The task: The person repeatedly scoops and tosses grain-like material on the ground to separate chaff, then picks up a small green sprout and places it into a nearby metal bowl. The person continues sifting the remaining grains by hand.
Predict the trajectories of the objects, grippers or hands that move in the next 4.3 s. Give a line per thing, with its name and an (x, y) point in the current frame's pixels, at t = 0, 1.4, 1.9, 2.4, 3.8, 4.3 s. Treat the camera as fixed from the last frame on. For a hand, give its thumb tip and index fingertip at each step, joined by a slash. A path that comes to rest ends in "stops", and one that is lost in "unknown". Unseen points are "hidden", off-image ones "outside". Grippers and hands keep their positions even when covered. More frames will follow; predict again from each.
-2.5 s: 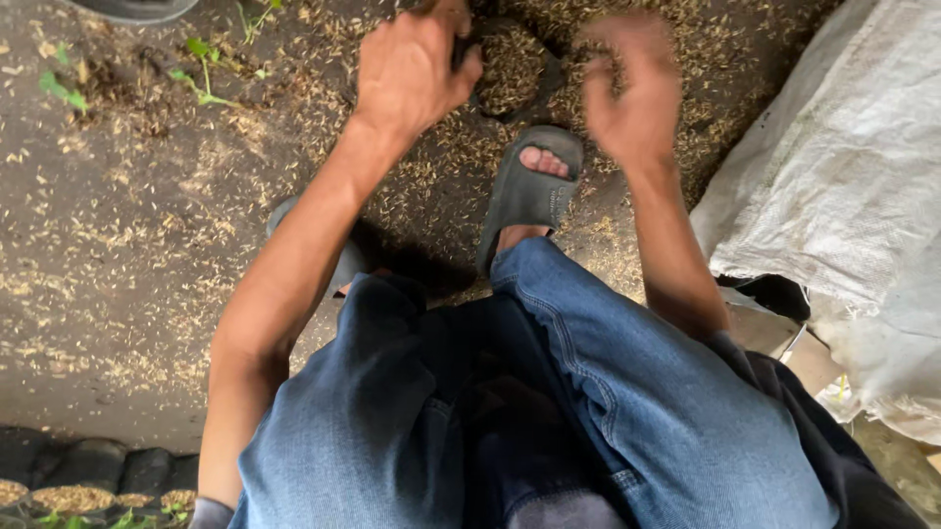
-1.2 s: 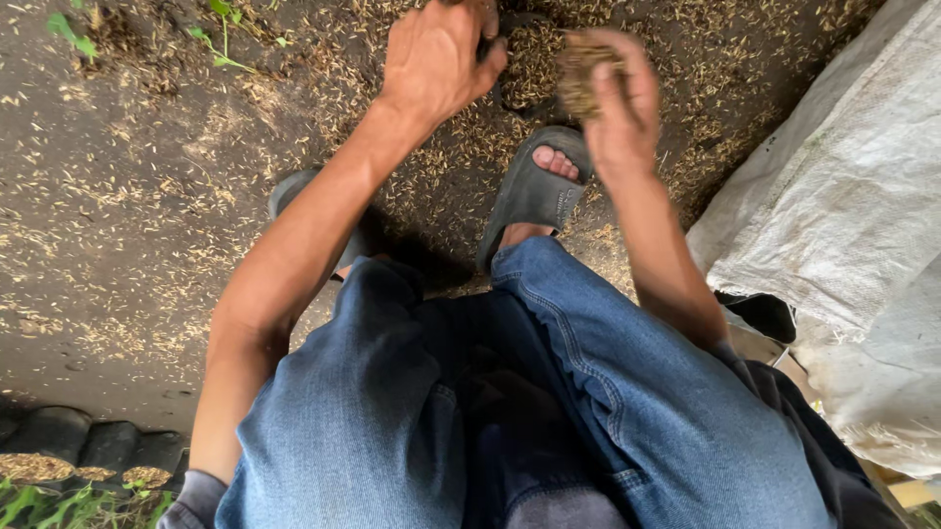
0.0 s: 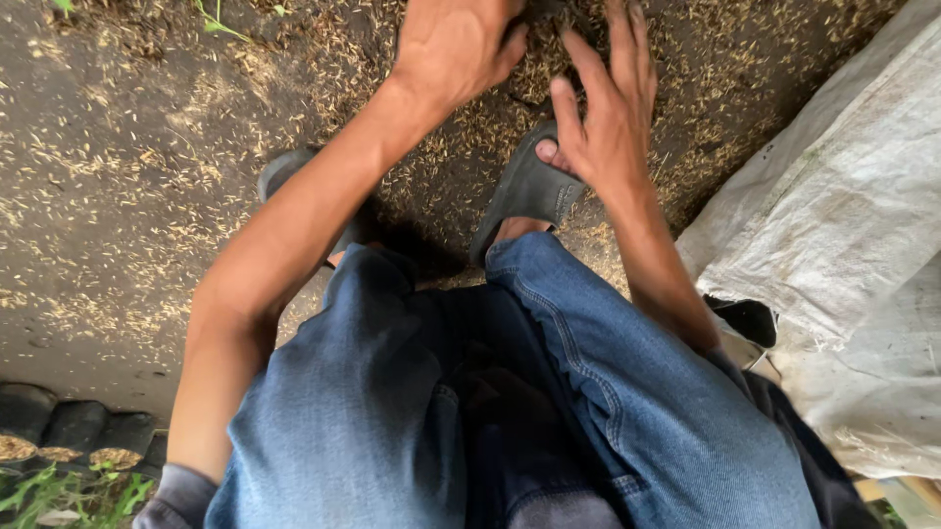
black plastic planting bag: hidden (535, 53) (546, 61) (542, 61) (546, 57) (562, 62)
right hand: (553, 84)/(563, 47) (529, 115)/(514, 49) (558, 136)/(574, 72) (667, 26)/outside (548, 107)/(551, 68) (653, 103)/(709, 93)

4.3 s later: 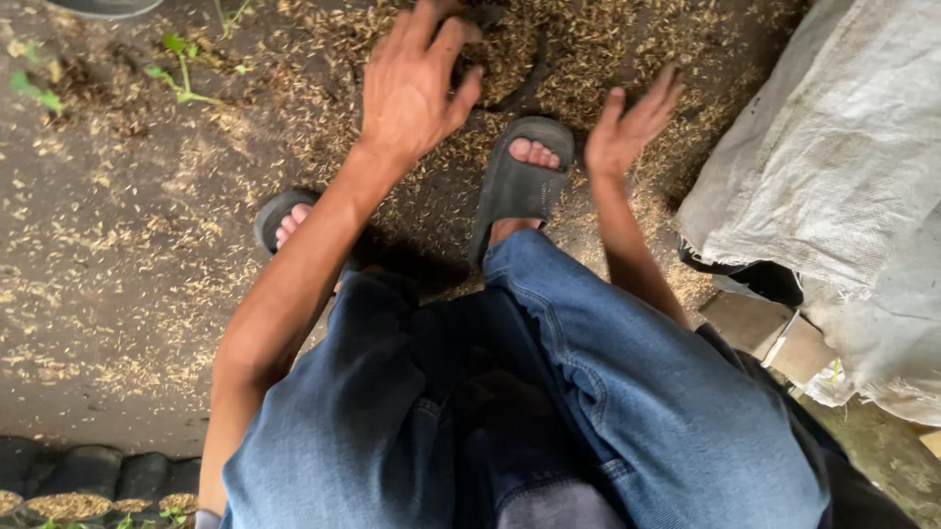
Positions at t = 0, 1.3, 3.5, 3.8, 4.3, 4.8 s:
left hand: (474, 70)/(468, 36) (464, 67)/(457, 38) (508, 94)/(516, 38) (484, 63)/(478, 28) (479, 36)/(466, 27) (477, 42)/(467, 29)
right hand: (624, 78)/(680, 55) (575, 78)/(580, 46) (620, 28)/outside (626, 63)/(629, 25) (520, 91)/(528, 39) (516, 107)/(528, 53)

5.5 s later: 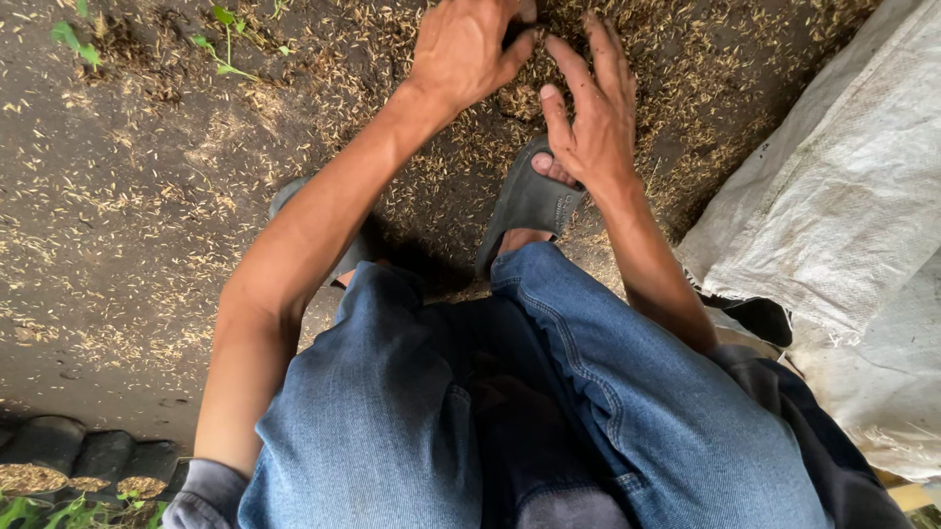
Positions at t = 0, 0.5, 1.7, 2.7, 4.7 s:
left hand: (528, 39)/(521, 11) (528, 42)/(517, 20) (491, 82)/(479, 84) (506, 66)/(487, 56) (496, 67)/(500, 18)
right hand: (547, 88)/(557, 43) (558, 95)/(568, 52) (534, 128)/(529, 84) (558, 107)/(557, 61) (629, 58)/(650, 14)

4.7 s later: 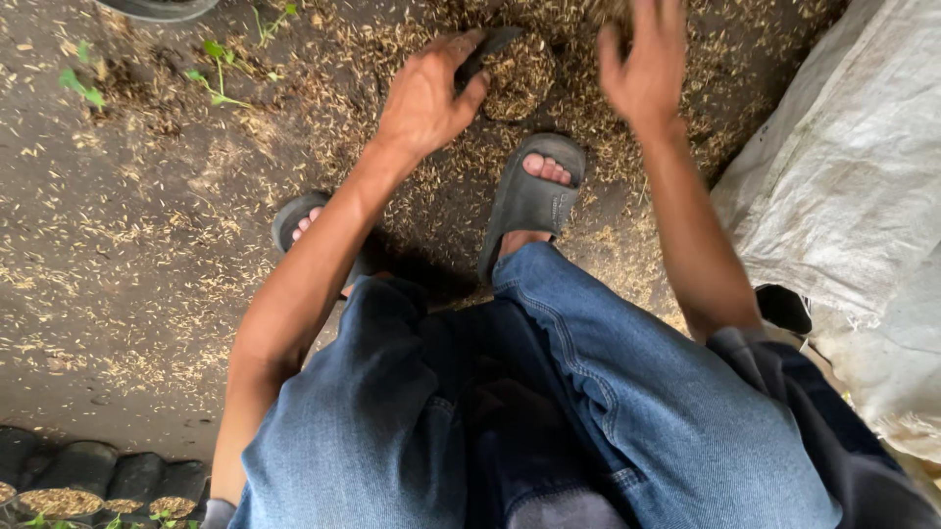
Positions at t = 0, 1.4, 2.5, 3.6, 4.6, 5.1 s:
small green seedling: (218, 75) (218, 75) (218, 75) (218, 75) (188, 109) (190, 105)
black plastic planting bag: (512, 73) (513, 74) (506, 69) (516, 70) (454, 78) (454, 78)
left hand: (475, 77)/(474, 28) (514, 119)/(531, 64) (473, 58)/(466, 52) (500, 91)/(496, 38) (211, 103)/(218, 116) (196, 96)/(212, 109)
right hand: (611, 51)/(628, 6) (593, 101)/(612, 63) (500, 142)/(508, 85) (516, 113)/(523, 88) (525, 102)/(509, 62) (505, 95)/(500, 73)

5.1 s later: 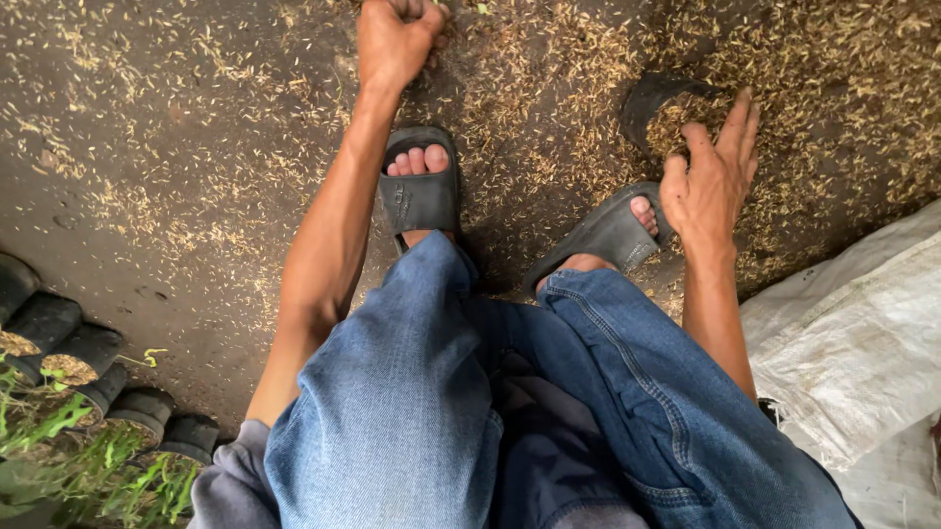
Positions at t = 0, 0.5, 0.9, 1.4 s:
small green seedling: (448, 8) (455, 6) (600, 55) (731, 116)
left hand: (438, 3)/(438, 21) (447, 20)/(444, 28) (574, 57)/(565, 54) unknown
right hand: (681, 158)/(682, 139) (684, 155)/(685, 140) (692, 141)/(712, 113) (717, 118)/(715, 112)

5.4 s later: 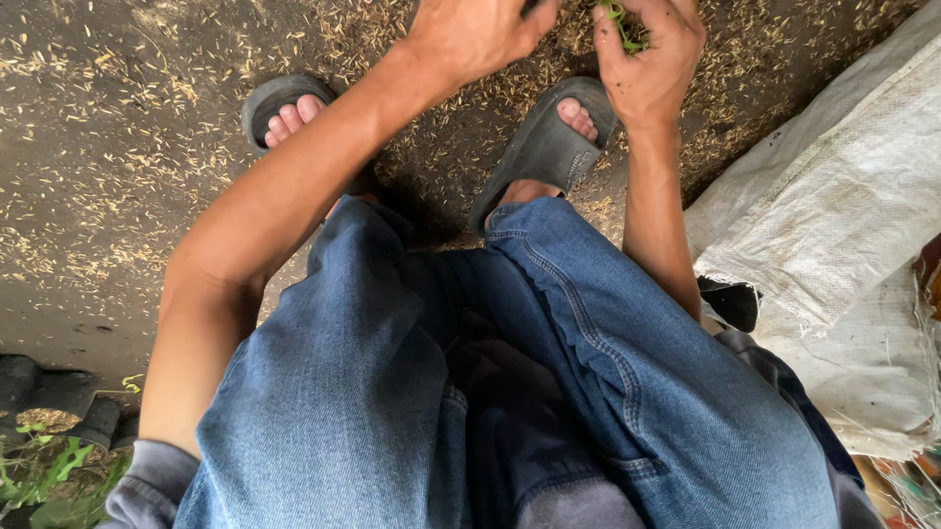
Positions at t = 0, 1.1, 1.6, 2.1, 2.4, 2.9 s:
small green seedling: (623, 26) hidden (739, 33) (734, 33) (721, 28) (710, 21)
right hand: (605, 10)/outside (635, 10)/(642, 23) (715, 14)/(721, 27) (709, 14)/(713, 21) (697, 11)/(702, 17) (684, 5)/(687, 9)

